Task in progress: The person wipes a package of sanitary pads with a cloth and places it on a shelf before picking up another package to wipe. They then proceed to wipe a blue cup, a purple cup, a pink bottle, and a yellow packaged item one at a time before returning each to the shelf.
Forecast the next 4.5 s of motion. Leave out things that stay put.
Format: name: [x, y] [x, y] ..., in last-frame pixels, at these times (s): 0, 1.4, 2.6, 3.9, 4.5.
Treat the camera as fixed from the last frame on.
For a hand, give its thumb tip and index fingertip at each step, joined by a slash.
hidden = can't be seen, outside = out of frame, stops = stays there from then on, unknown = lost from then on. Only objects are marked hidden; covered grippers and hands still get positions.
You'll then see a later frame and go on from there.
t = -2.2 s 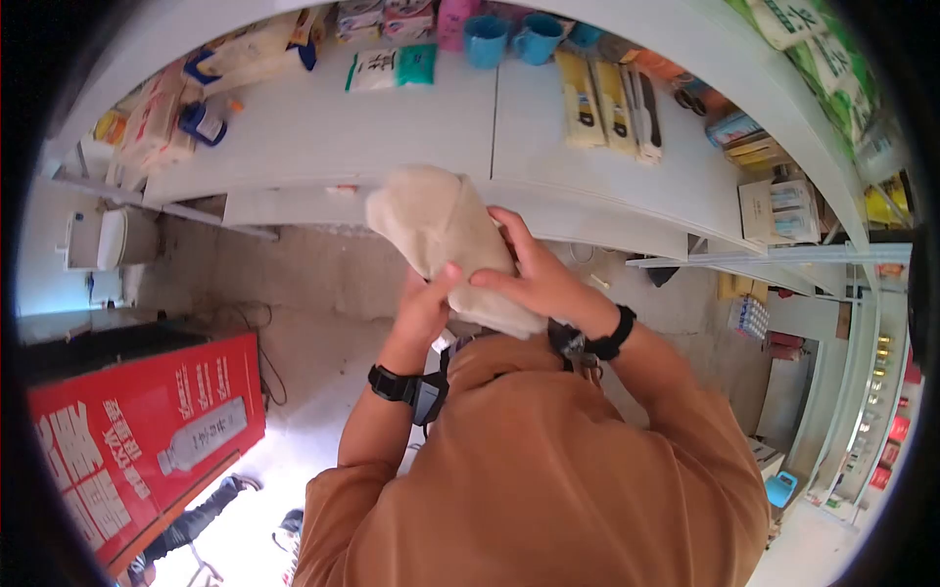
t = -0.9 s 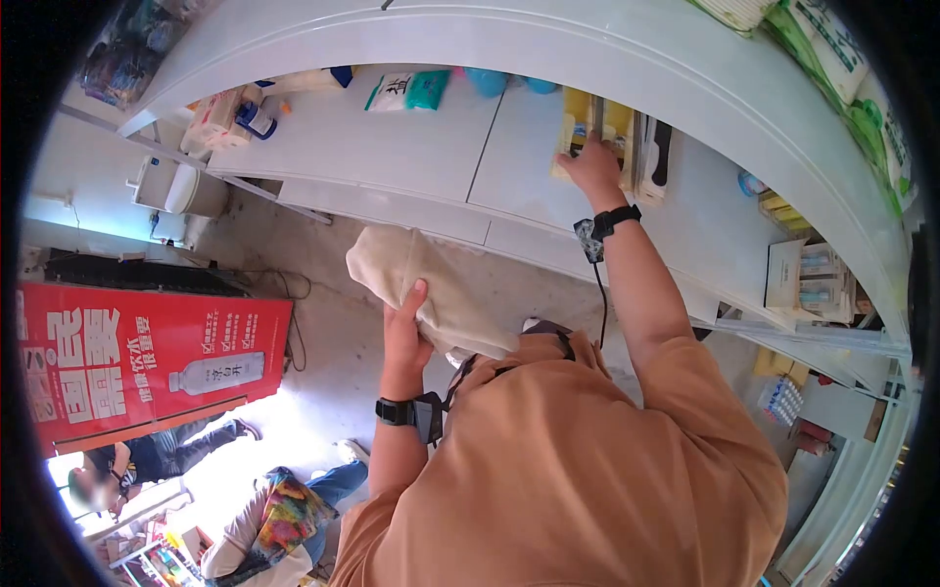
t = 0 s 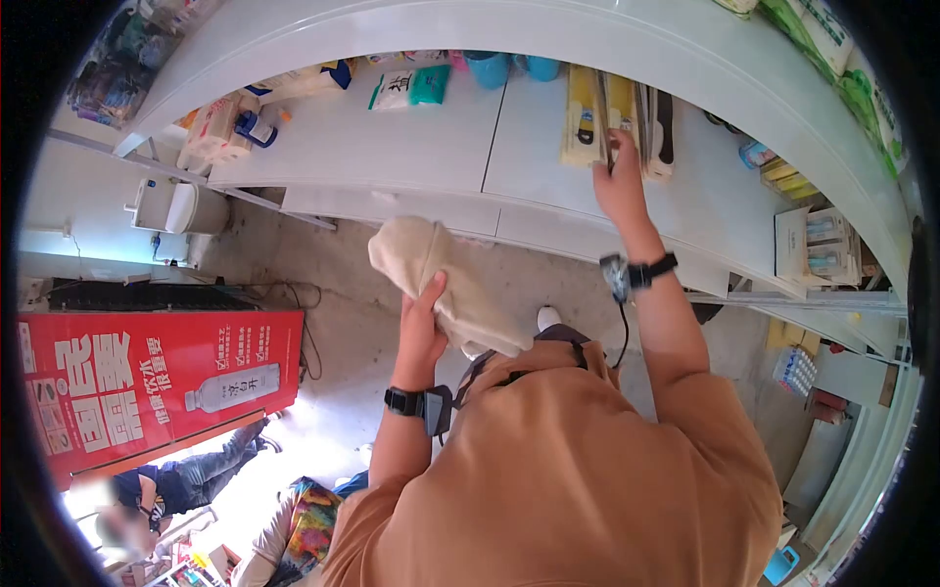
white cloth: [444, 283] [350, 283] [458, 305] [530, 253] [494, 317]
yellow packaged knife: [602, 120] [351, 273] [492, 273] [510, 279] [502, 256]
left hand: [441, 274]/[435, 255] [319, 248]/[357, 228] [422, 262]/[437, 242] [517, 275]/[523, 254] [464, 252]/[486, 240]
right hand: [600, 162]/[612, 127] [435, 344]/[406, 299] [553, 334]/[528, 306] [552, 333]/[547, 282] [560, 294]/[554, 249]

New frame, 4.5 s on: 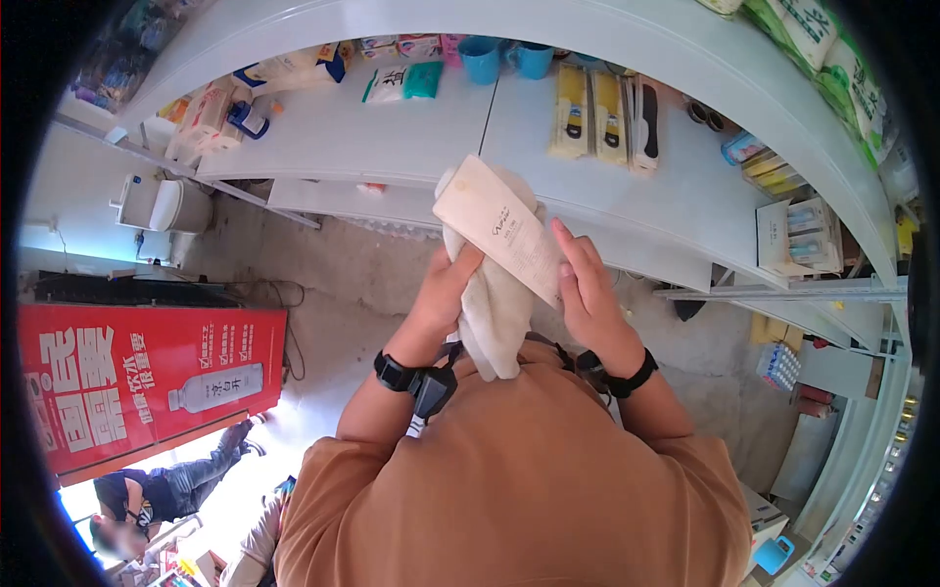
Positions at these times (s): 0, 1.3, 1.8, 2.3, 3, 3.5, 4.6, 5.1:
white cloth: [492, 293] [380, 226] [395, 268] [455, 246] [489, 243] [431, 281] [385, 306] [393, 295]
yellow packaged knife: [502, 230] [447, 275] [449, 255] [438, 272] [426, 291] [440, 246] [507, 124] [507, 124]
left hand: [464, 227]/[483, 220] [375, 220]/[396, 203] [375, 223]/[402, 211] [416, 252]/[437, 232] [442, 244]/[475, 228] [396, 227]/[436, 217] [356, 287]/[380, 284] [367, 267]/[390, 266]
right hand: [556, 270]/[550, 226] [476, 331]/[478, 269] [474, 315]/[482, 260] [469, 325]/[479, 268] [461, 333]/[468, 265] [478, 292]/[479, 249] [556, 132]/[578, 110] [574, 144]/[584, 125]

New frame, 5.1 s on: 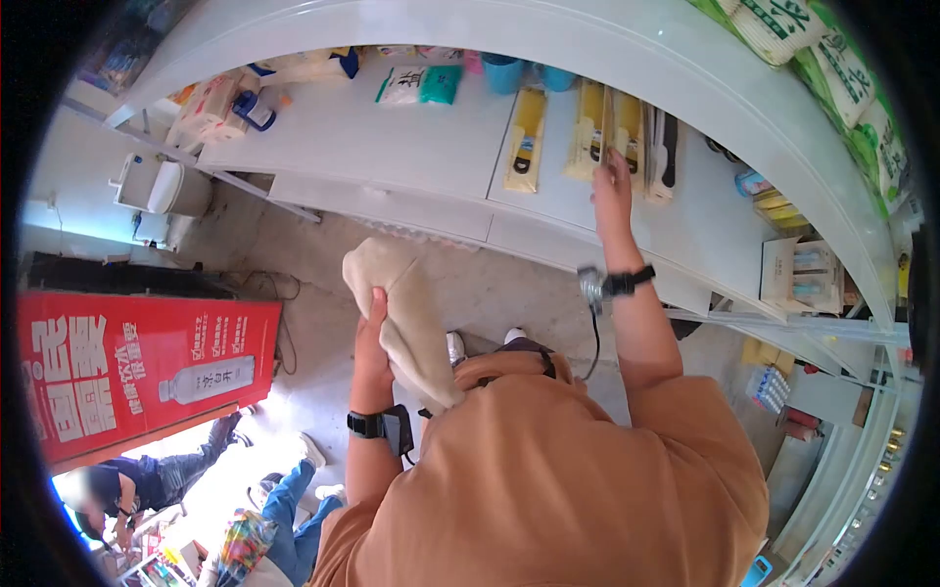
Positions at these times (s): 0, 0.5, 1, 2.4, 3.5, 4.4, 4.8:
white cloth: [401, 316] [417, 320] [419, 332] [366, 349] [462, 304] [494, 291] [494, 282]
yellow packaged knife: [608, 129] [429, 272] [418, 305] [366, 286] [436, 248] [547, 235] [556, 268]
left hand: [376, 287]/[399, 284] [388, 253]/[420, 244] [399, 273]/[420, 259] [353, 289]/[383, 277] [459, 262]/[479, 248] [476, 223]/[493, 215] [482, 246]/[492, 228]
right hand: [596, 171]/[607, 151] [495, 353]/[464, 304] [490, 384]/[451, 346] [413, 365]/[384, 327] [475, 329]/[482, 270] [589, 297]/[575, 270] [598, 298]/[588, 280]

